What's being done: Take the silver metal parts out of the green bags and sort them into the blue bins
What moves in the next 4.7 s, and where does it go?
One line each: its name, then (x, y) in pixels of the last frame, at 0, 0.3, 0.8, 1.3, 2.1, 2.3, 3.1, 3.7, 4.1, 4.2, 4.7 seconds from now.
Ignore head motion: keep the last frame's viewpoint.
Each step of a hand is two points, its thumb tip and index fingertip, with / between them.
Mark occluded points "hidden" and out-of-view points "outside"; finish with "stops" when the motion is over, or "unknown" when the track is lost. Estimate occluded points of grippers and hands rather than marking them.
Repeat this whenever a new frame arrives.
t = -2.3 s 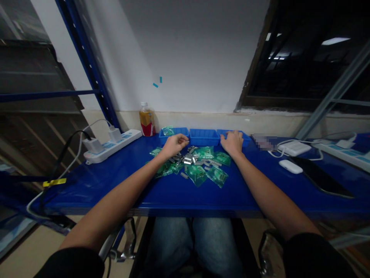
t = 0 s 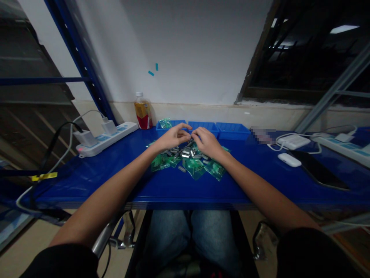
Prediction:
small silver metal part: hidden hidden hidden hidden (187, 137) (186, 136) (190, 135) (192, 134) (194, 134) (205, 129) hidden
left hand: (191, 139)/(192, 131) (191, 137)/(191, 136) (189, 135)/(189, 142) (179, 149)/(182, 152) (185, 137)/(186, 139) (185, 137)/(187, 140) (190, 137)/(190, 142) (191, 136)/(192, 134) (190, 140)/(190, 144) (187, 146)/(190, 147) (186, 148)/(187, 149)
right hand: (193, 136)/(192, 139) (193, 135)/(192, 139) (196, 134)/(195, 134) (228, 128)/(229, 131) (188, 139)/(187, 138) (189, 140)/(187, 140) (192, 138)/(189, 136) (193, 135)/(192, 136) (198, 134)/(196, 134) (208, 130)/(207, 131) (227, 127)/(228, 128)

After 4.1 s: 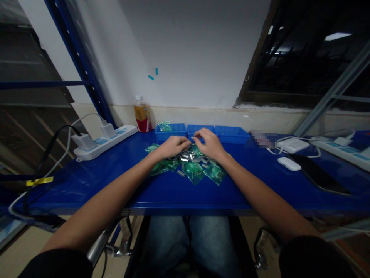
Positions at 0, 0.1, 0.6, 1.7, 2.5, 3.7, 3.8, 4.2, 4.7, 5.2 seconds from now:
small silver metal part: (193, 137) (204, 133) hidden hidden hidden hidden hidden hidden hidden hidden
left hand: (189, 144)/(190, 148) (186, 149)/(189, 150) (185, 151)/(186, 153) (177, 149)/(180, 149) (178, 151)/(182, 151) (180, 147)/(182, 145) (180, 147)/(181, 146) (181, 145)/(181, 144) (190, 141)/(187, 140) (176, 152)/(178, 154)
right hand: (197, 138)/(195, 138) (207, 133)/(206, 135) (226, 130)/(227, 131) (189, 146)/(190, 148) (189, 147)/(189, 149) (227, 131)/(228, 134) (228, 132)/(228, 135) (226, 132)/(226, 134) (190, 144)/(189, 144) (224, 132)/(224, 134)

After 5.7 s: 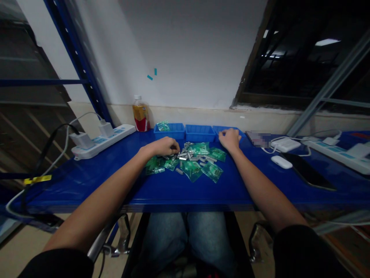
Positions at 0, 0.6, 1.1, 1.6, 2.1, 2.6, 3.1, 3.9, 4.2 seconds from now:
small silver metal part: hidden hidden hidden hidden hidden (188, 140) (200, 130) hidden hidden
left hand: (176, 152)/(179, 153) (185, 143)/(183, 144) (189, 143)/(190, 140) (186, 137)/(187, 143) (179, 150)/(180, 152) (187, 140)/(182, 140) (186, 146)/(182, 147) (181, 150)/(182, 149) (180, 152)/(182, 151)
right hand: (221, 133)/(221, 135) (187, 144)/(183, 142) (189, 139)/(192, 144) (189, 140)/(187, 140) (224, 133)/(223, 133) (199, 136)/(197, 133) (202, 132)/(202, 134) (223, 132)/(222, 133) (222, 133)/(220, 134)

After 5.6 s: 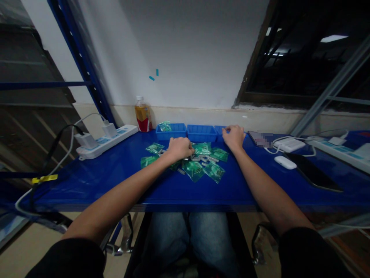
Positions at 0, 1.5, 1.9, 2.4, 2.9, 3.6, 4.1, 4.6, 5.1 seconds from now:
small silver metal part: hidden hidden hidden hidden hidden (184, 143) (186, 139) (189, 138) (196, 132)
left hand: (193, 151)/(190, 152) (191, 140)/(192, 135) (190, 135)/(192, 133) (191, 135)/(191, 143) (183, 152)/(185, 151) (181, 144)/(181, 146) (185, 139)/(183, 145) (189, 141)/(190, 138) (190, 144)/(188, 144)
right hand: (223, 130)/(224, 131) (194, 136)/(194, 137) (191, 134)/(191, 136) (193, 136)/(191, 136) (224, 132)/(225, 134) (223, 132)/(221, 134) (190, 144)/(189, 138) (191, 139)/(190, 142) (198, 132)/(198, 133)

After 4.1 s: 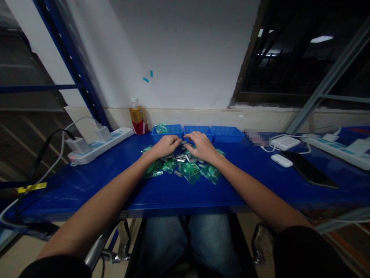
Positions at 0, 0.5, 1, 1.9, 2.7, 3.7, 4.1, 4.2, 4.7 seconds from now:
small silver metal part: (183, 141) (186, 140) (193, 132) hidden hidden hidden hidden hidden hidden
small silver metal part: hidden hidden hidden (184, 137) hidden (212, 128) hidden hidden hidden
left hand: (182, 140)/(179, 146) (186, 142)/(186, 139) (186, 145)/(185, 146) (182, 137)/(181, 144) (179, 145)/(179, 147) (183, 148)/(187, 146) (183, 149)/(184, 146) (182, 149)/(182, 147) (187, 142)/(186, 147)
right hand: (186, 145)/(185, 139) (188, 140)/(187, 143) (194, 133)/(194, 133) (188, 140)/(185, 136) (197, 132)/(198, 131) (211, 130)/(212, 131) (220, 131)/(220, 133) (219, 131)/(219, 134) (190, 144)/(188, 141)

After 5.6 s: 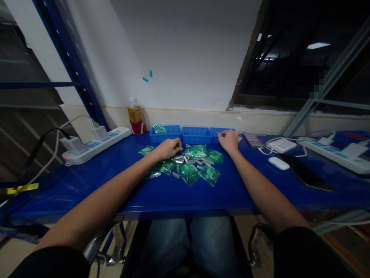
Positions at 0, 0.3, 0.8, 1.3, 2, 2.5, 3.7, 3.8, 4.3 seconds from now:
small silver metal part: hidden hidden hidden hidden hidden (187, 139) (188, 139) (193, 135) hidden
left hand: (181, 149)/(180, 148) (183, 143)/(181, 145) (184, 137)/(184, 141) (185, 139)/(186, 142) (178, 150)/(178, 150) (185, 139)/(187, 142) (187, 138)/(186, 146) (180, 146)/(179, 149) (162, 157)/(165, 158)
right hand: (218, 133)/(219, 136) (212, 132)/(212, 133) (186, 141)/(186, 143) (187, 141)/(188, 139) (221, 133)/(222, 136) (190, 141)/(187, 139) (191, 139)/(189, 140) (196, 135)/(194, 138) (221, 133)/(222, 136)

